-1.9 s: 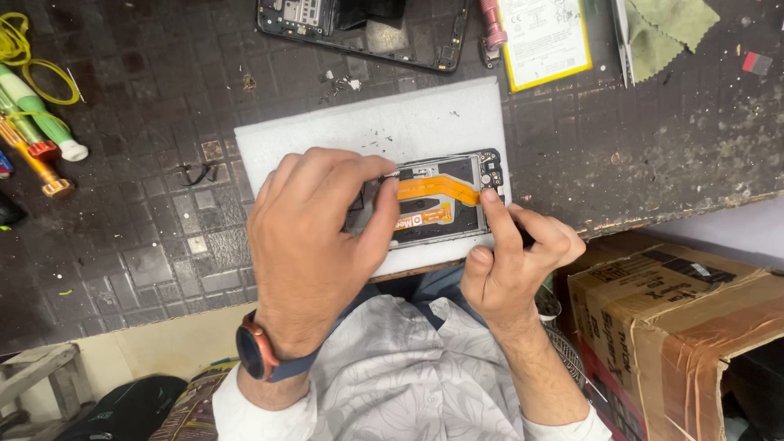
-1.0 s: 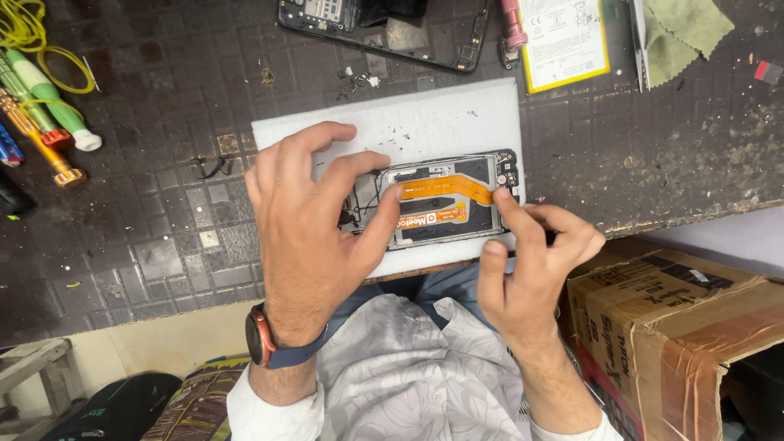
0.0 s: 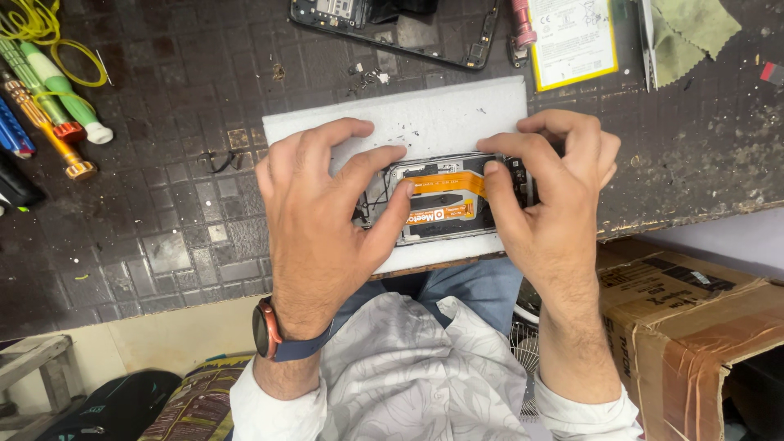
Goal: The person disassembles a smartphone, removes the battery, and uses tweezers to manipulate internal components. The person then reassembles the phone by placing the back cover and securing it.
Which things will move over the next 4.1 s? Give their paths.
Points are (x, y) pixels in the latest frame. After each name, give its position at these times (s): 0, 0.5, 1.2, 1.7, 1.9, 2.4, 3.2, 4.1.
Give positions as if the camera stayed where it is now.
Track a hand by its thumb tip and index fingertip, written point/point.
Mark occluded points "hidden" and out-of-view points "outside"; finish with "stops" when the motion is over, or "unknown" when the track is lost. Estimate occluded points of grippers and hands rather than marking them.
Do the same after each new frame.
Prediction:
left hand: (404, 191)/(396, 154) (408, 191)/(398, 143) (410, 193)/(426, 159) (454, 222)/(458, 169) (450, 224)/(447, 169) (450, 211)/(418, 162) (437, 206)/(391, 178) (434, 213)/(421, 190)
right hand: (492, 166)/(487, 156) (485, 162)/(487, 149) (470, 160)/(482, 153) (471, 157)/(486, 154) (471, 160)/(488, 156) (471, 158)/(485, 161) (475, 156)/(487, 161) (570, 116)/(617, 84)

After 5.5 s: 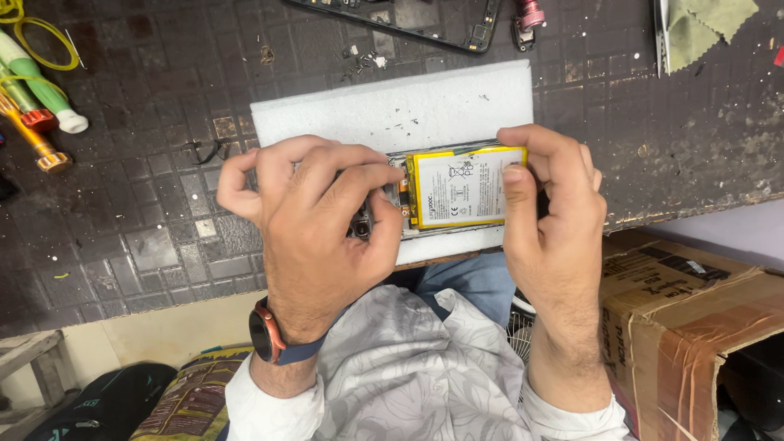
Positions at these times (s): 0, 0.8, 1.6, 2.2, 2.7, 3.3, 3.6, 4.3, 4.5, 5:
opened smartphone chassis: (429, 191) (432, 191) (440, 190) (442, 189) (473, 210) (446, 207) stops
long metal tweezers: (662, 34) (662, 34) (662, 34) (698, 15) outside (687, 114) (648, 141) stops
green cleaning cloth: (703, 25) (703, 25) (703, 25) (681, 15) (699, 37) stops
left hand: (377, 190)/(390, 182) (376, 185)/(386, 168) (425, 200)/(420, 149) (425, 201)/(413, 141) (484, 186)/(490, 125) (499, 177)/(497, 139) (500, 179)/(491, 142) (502, 178)/(490, 137) (502, 178)/(491, 136) (501, 177)/(498, 139)
right hand: (510, 162)/(509, 136) (479, 176)/(493, 153) (599, 132)/(613, 115) (697, 58)/(697, 29) outside/(774, 38) (626, 113)/(642, 114) (578, 128)/(588, 138) (559, 139)/(585, 138) (562, 140)/(586, 139) (564, 136)/(588, 144)

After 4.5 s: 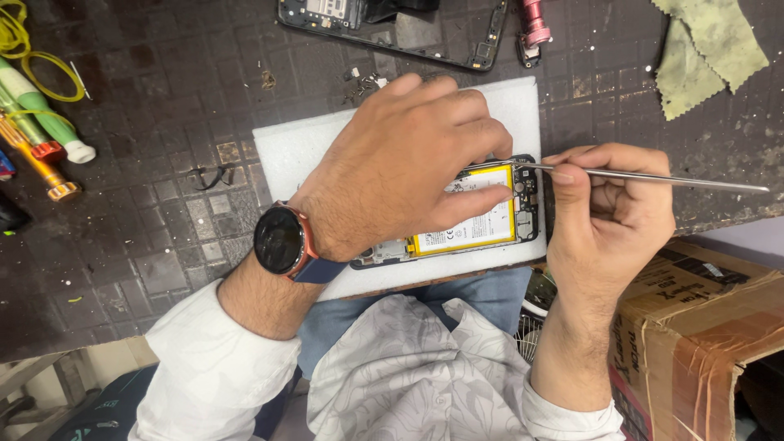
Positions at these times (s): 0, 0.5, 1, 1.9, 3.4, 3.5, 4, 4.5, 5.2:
long metal tweezers: (646, 178) (650, 173) (651, 173) (642, 167) (642, 145) (638, 150) (637, 149) (639, 148) (638, 143)
left hand: (504, 199)/(492, 157) (503, 199)/(499, 161) (502, 200)/(495, 165) (506, 204)/(477, 167) (509, 201)/(486, 167) (509, 200)/(480, 168) (509, 200)/(480, 168) (508, 201)/(482, 165) (506, 203)/(472, 168)
right hand: (567, 158)/(591, 157) (569, 153)/(593, 161) (567, 151)/(595, 160) (569, 148)/(592, 161) (566, 134)/(598, 145) (571, 136)/(600, 147) (569, 137)/(600, 149) (560, 132)/(599, 146) (557, 134)/(592, 143)

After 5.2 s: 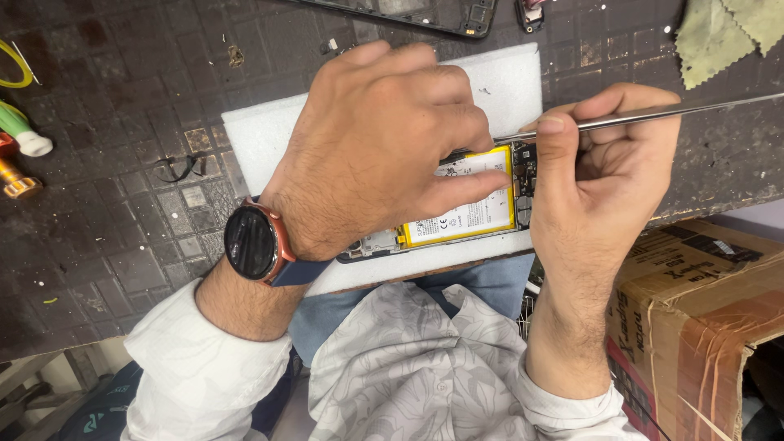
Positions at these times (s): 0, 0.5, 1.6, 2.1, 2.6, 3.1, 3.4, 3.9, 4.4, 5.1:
long metal tweezers: (641, 115) (635, 125) (623, 121) (621, 117) (620, 119) (617, 115) (612, 109) (602, 123) (591, 124) (587, 128)
left hand: (497, 186)/(460, 148) (493, 188)/(453, 142) (490, 190)/(449, 147) (491, 189)/(449, 146) (485, 189)/(441, 148) (485, 191)/(438, 150) (482, 187)/(427, 155) (456, 206)/(429, 161) (451, 209)/(423, 166) (448, 204)/(416, 168)
right hand: (551, 108)/(589, 117) (532, 118)/(574, 124) (540, 115)/(565, 122) (531, 118)/(558, 120) (520, 120)/(551, 122) (507, 121)/(540, 118) (504, 117)/(535, 112) (499, 121)/(528, 119) (483, 125)/(509, 123) (528, 122)/(529, 129)

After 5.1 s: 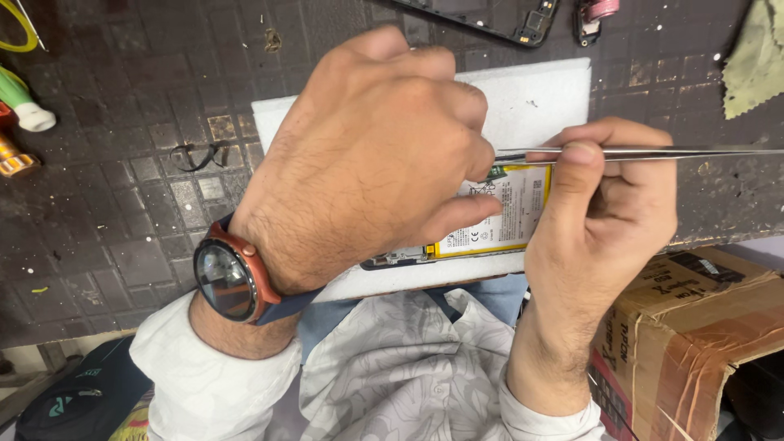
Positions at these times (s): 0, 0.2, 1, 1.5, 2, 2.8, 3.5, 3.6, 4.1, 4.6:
opened smartphone chassis: (473, 230) (472, 229) (464, 216) (464, 218) (462, 216) (463, 217) (464, 220) (464, 217) (459, 219) (455, 217)
white battery with yellow edges: (496, 218) (497, 216) (470, 220) (473, 221) (469, 217) (467, 220) (465, 225) (461, 221) (457, 225) (445, 227)
long metal tweezers: (642, 153) (642, 153) (610, 149) (618, 140) (608, 142) (604, 129) (590, 124) (589, 124) (589, 120) (602, 104)
left hand: (487, 215)/(457, 174) (488, 217)/(457, 173) (447, 219)/(431, 186) (449, 229)/(449, 186) (448, 220)/(441, 182) (446, 217)/(437, 172) (445, 209)/(427, 172) (445, 207)/(431, 170) (441, 207)/(420, 171) (415, 188)/(398, 168)
right hand: (582, 140)/(576, 146) (569, 136)/(567, 144) (537, 134)/(551, 144) (546, 134)/(550, 143) (530, 132)/(538, 145) (522, 126)/(534, 132) (508, 119)/(513, 128) (507, 122)/(517, 130) (492, 130)/(497, 142) (488, 132)/(491, 140)

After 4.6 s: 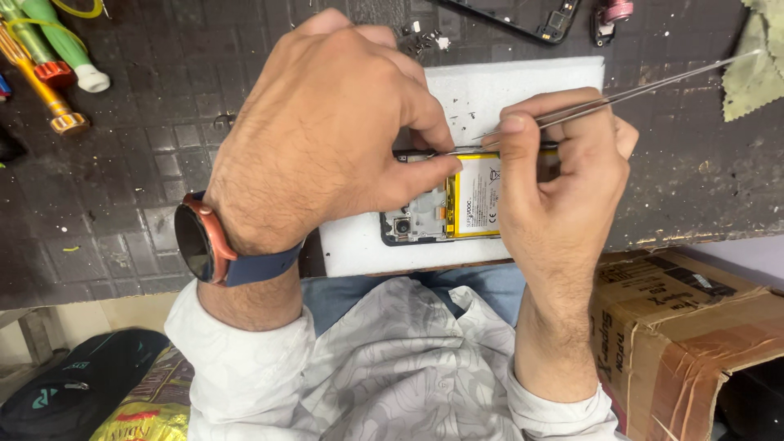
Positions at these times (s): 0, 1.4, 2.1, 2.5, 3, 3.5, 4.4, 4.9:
long metal tweezers: (619, 97) (598, 117) (584, 102) (583, 107) (587, 110) (581, 120) (581, 114) (578, 113)
left hand: (442, 167)/(427, 147) (424, 152)/(424, 146) (420, 157)/(414, 146) (423, 157)/(417, 152) (424, 180)/(420, 172) (422, 168)/(421, 153) (426, 178)/(429, 169) (429, 157)/(424, 141)
right hand: (512, 120)/(513, 128) (489, 117)/(489, 123) (480, 118)/(481, 129) (479, 124)/(478, 130) (475, 126)/(475, 128) (464, 133)/(471, 135) (464, 133)/(476, 141) (461, 137)/(470, 132)

